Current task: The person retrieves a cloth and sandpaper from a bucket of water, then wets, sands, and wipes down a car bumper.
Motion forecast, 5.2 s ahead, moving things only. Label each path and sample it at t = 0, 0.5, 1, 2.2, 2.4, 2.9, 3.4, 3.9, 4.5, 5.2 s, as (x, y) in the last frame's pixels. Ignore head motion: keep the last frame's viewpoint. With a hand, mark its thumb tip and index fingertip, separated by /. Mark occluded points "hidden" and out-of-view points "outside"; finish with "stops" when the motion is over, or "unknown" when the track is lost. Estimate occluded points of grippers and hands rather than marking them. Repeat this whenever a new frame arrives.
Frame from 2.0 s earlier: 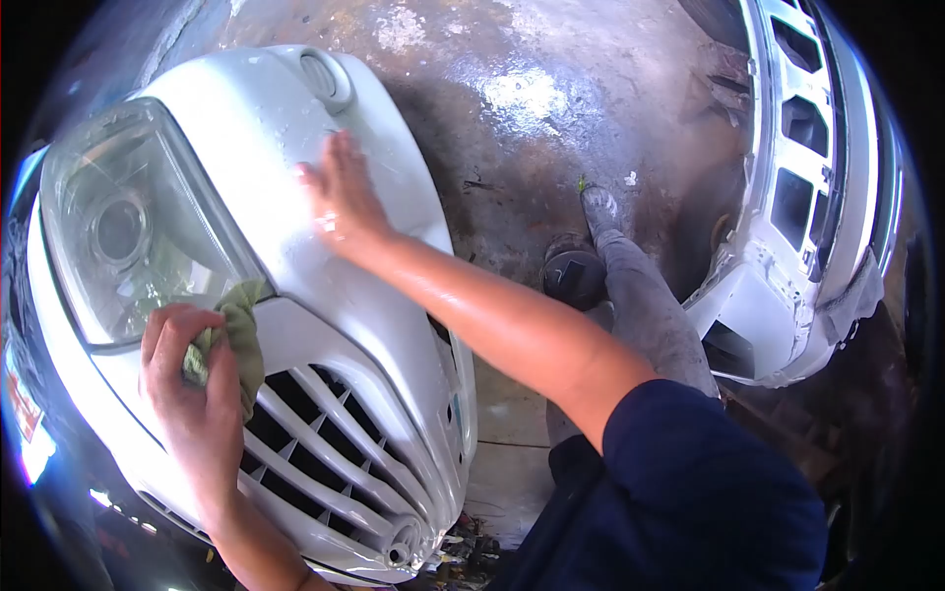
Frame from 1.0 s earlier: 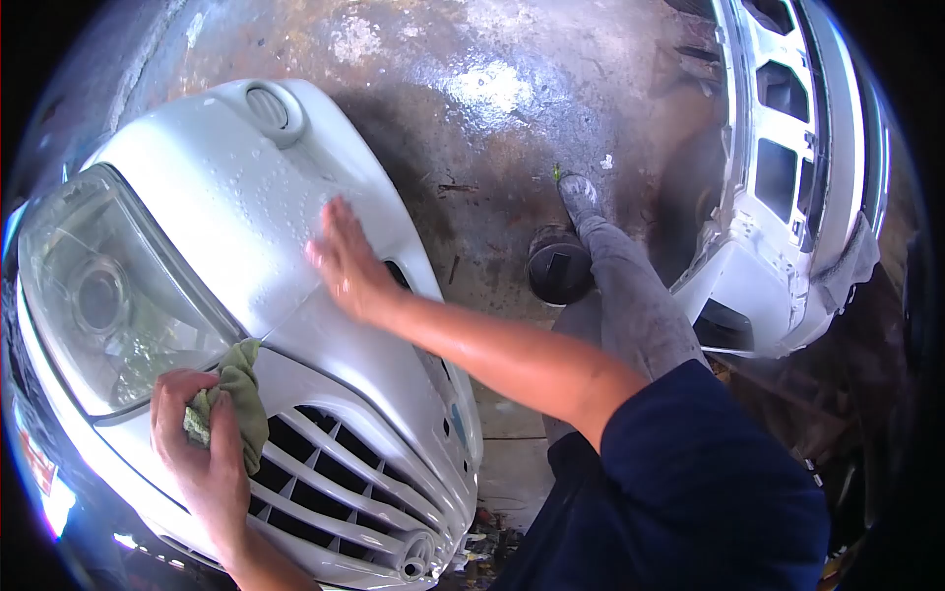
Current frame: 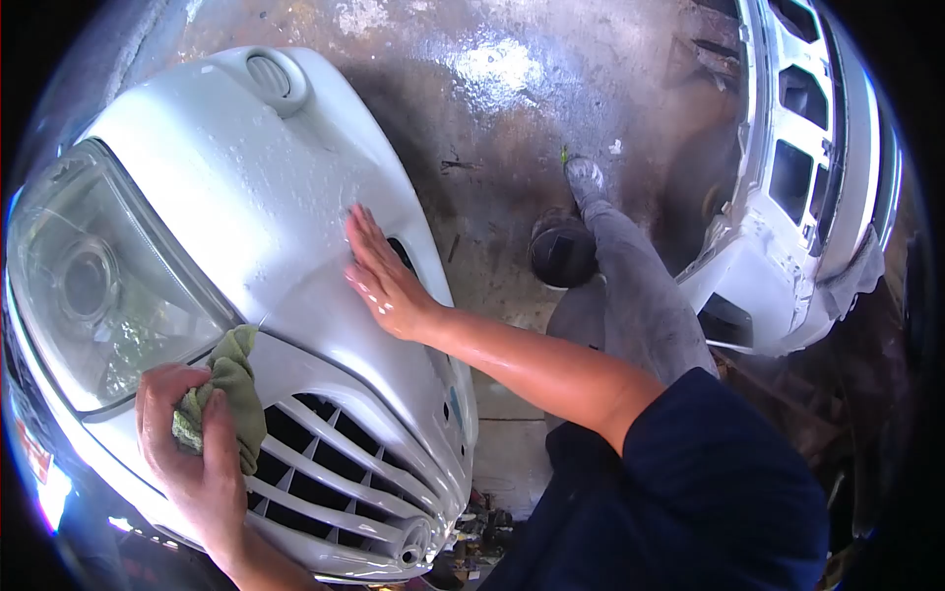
green cloth: (226, 399) (223, 398) (226, 401) (223, 398) (219, 399) (226, 398) (240, 404) (274, 392) (243, 441) (275, 395)
dark folded sandpaper: hidden hidden hidden (350, 233) (383, 219) (393, 249) (373, 206) (362, 242) (386, 232) (365, 240)
left hand: (211, 408)/(198, 386) (206, 403)/(194, 383) (212, 404)/(200, 386) (206, 401)/(195, 382) (204, 402)/(191, 385) (210, 398)/(199, 378) (226, 404)/(215, 383) (278, 404)/(243, 395) (231, 448)/(154, 420) (280, 410)/(237, 391)
right hand: (351, 270)/(353, 218) (354, 202)/(374, 178) (284, 222)/(307, 164) (350, 260)/(357, 215) (396, 234)/(378, 193) (409, 250)/(380, 213) (358, 223)/(363, 219) (349, 256)/(361, 231) (375, 247)/(381, 225) (356, 255)/(364, 227)

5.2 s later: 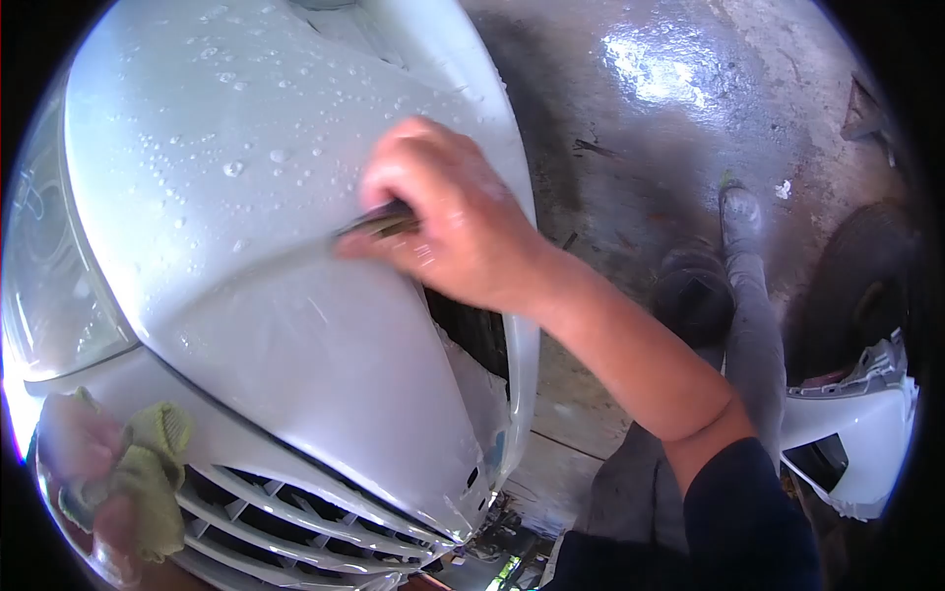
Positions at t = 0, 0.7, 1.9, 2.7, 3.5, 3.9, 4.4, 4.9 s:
green cloth: (140, 476) (123, 522) (38, 410) outside (698, 302) (690, 370) outside (326, 585)
dark folded sandpaper: (378, 223) (193, 383) (651, 402) hidden hidden hidden hidden hidden
left hand: (125, 518)/(97, 449) (118, 519)/(94, 493) unknown
right hand: (358, 248)/(379, 197) (233, 357)/(171, 357) (652, 399)/(659, 373) (738, 447)/(723, 409) (697, 280)/(696, 283) (698, 376)/(693, 357) (399, 542)/(409, 510) (359, 485)/(409, 428)

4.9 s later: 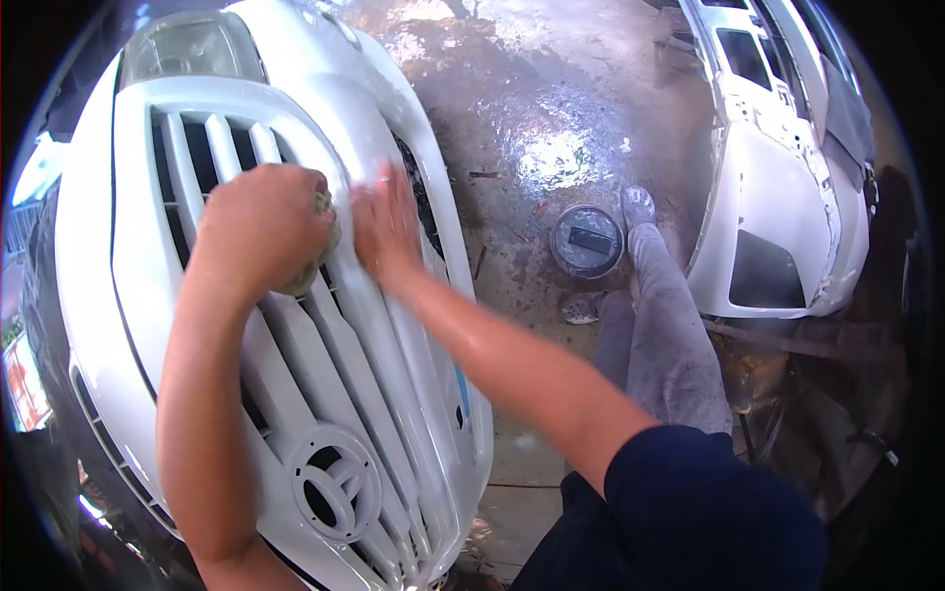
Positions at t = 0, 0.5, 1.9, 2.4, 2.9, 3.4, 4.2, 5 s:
green cloth: (313, 239) (331, 265) (321, 188) (314, 179) (317, 184) (313, 166) (595, 243) (547, 201)
left hand: (316, 216)/(313, 202) (354, 246)/(338, 228) (324, 170)/(328, 154) (334, 151)/(306, 139) (331, 155)/(312, 144) (324, 145)/(305, 137) (597, 237)/(590, 234) (581, 197)/(539, 169)
right hand: (357, 189)/(390, 164) (353, 117)/(378, 109) (391, 314)/(417, 268) (382, 142)/(398, 144) (437, 296)/(434, 298) (382, 143)/(401, 146) (624, 183)/(622, 185) (542, 171)/(529, 176)

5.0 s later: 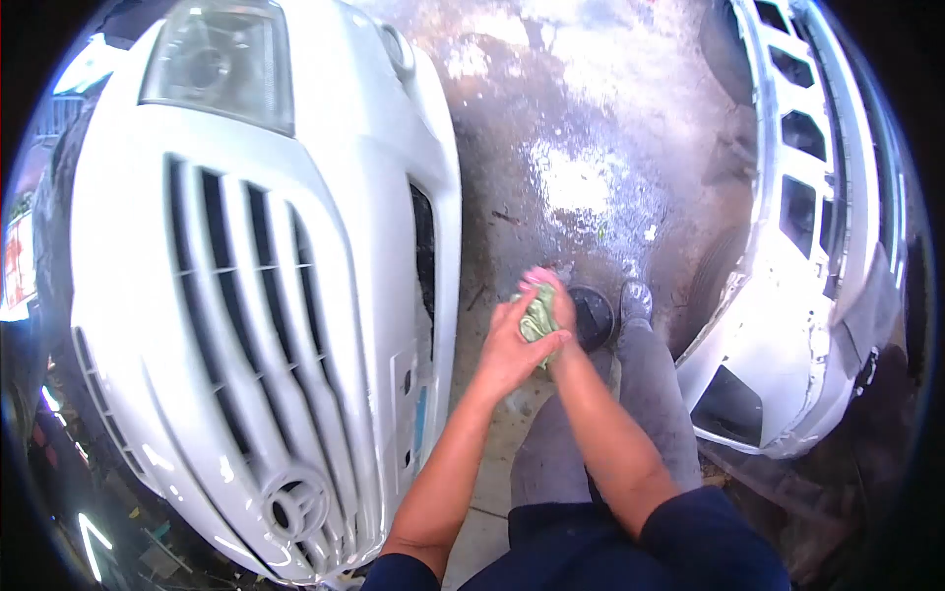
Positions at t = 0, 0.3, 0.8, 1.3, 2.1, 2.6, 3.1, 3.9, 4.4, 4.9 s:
green cloth: (537, 315) (325, 234) (232, 76) (263, 48) (284, 64) (289, 74) (287, 78) (287, 82) stops
left hand: (562, 339)/(536, 295) (332, 252)/(311, 221) (224, 77)/(219, 64) (252, 46)/(259, 32) (284, 54)/(288, 50) (290, 60)/(290, 60) (289, 61)/(289, 59) (286, 64)/(288, 63) stops
right hand: (548, 273)/(535, 270) (375, 248)/(392, 211) (284, 113)/(299, 73) (283, 39)/(311, 11) (398, 81)/(411, 90) (411, 136)/(429, 131) (348, 61)/(376, 48) (422, 160)/(444, 167) (388, 166)/(413, 175) (416, 176)/(405, 192)

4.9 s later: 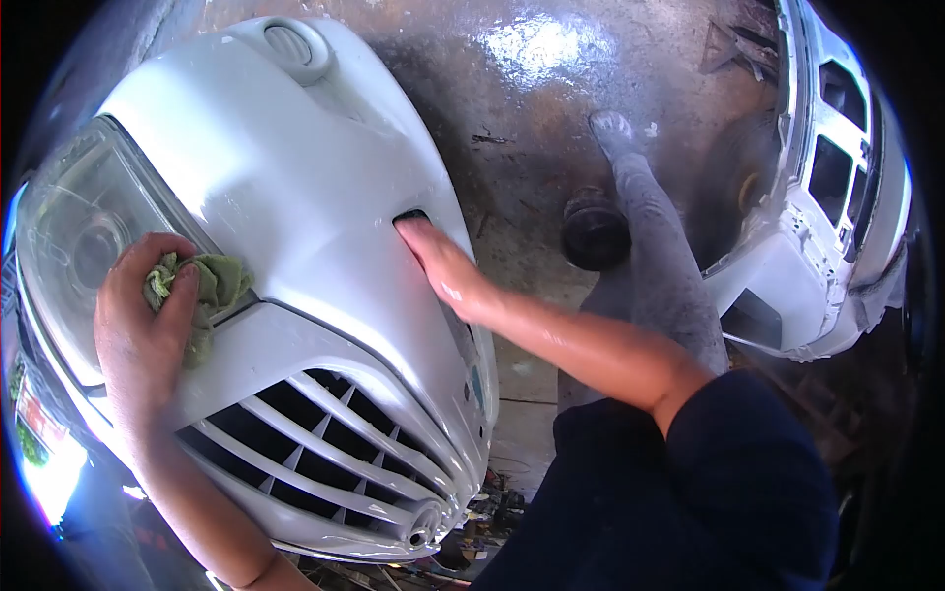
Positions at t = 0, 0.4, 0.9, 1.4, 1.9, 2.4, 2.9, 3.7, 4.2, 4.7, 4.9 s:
green cloth: (201, 293) (199, 294) (198, 291) (187, 285) (182, 281) (157, 267) (598, 271) (588, 234) (609, 337) (409, 487) (383, 477)
left hand: (181, 277)/(178, 252) (182, 274)/(175, 253) (180, 279)/(173, 251) (177, 276)/(167, 250) (176, 274)/(168, 244) (139, 258)/(133, 221) (607, 260)/(602, 245) (592, 235)/(578, 226) (625, 371)/(591, 345) (404, 499)/(398, 484) (378, 488)/(364, 485)
right hand: (408, 233)/(398, 241) (400, 341)/(416, 279) (377, 382)/(343, 325) (317, 161)/(338, 115) (145, 82)/(163, 50) (441, 161)/(465, 125) (680, 271)/(675, 255) (655, 250)/(651, 240) (605, 272)/(578, 258) (440, 416)/(437, 373) (394, 420)/(406, 380)

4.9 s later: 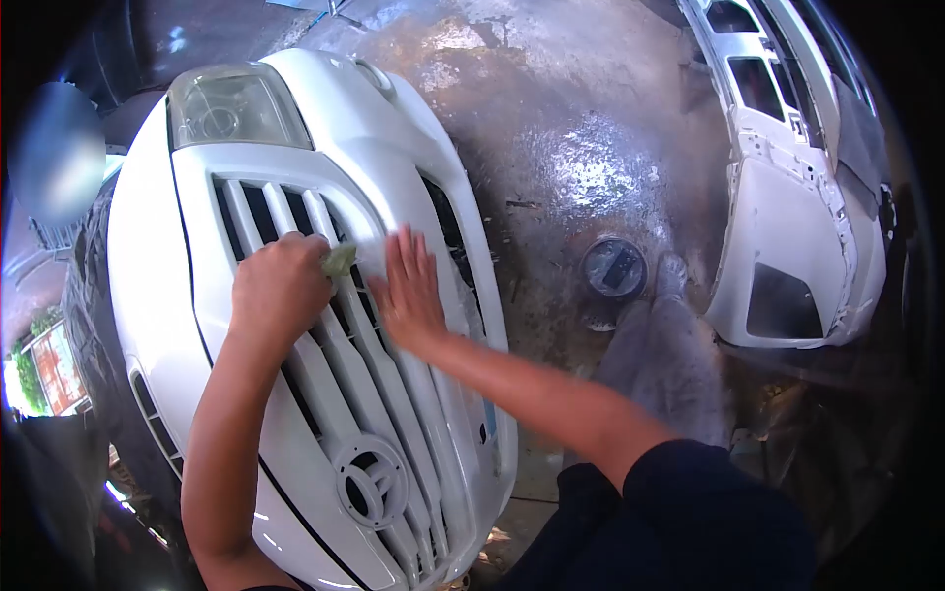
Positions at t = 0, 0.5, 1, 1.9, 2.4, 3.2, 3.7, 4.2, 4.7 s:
green cloth: (338, 262) (334, 243) (338, 241) (327, 222) (303, 188) (518, 207) (573, 218) (327, 79) (240, 98)
left hand: (329, 271)/(318, 266) (316, 250)/(320, 238) (328, 254)/(326, 238) (321, 235)/(317, 219) (316, 200)/(297, 163) (632, 262)/(627, 261) (571, 223)/(565, 210) (351, 66)/(340, 76) (235, 113)/(232, 91)
right hand: (375, 276)/(395, 237) (379, 307)/(391, 257) (422, 250)/(445, 239) (382, 158)/(401, 149) (364, 193)/(377, 162) (574, 185)/(575, 182) (568, 152)/(568, 157) (346, 63)/(343, 70) (272, 89)/(281, 64)

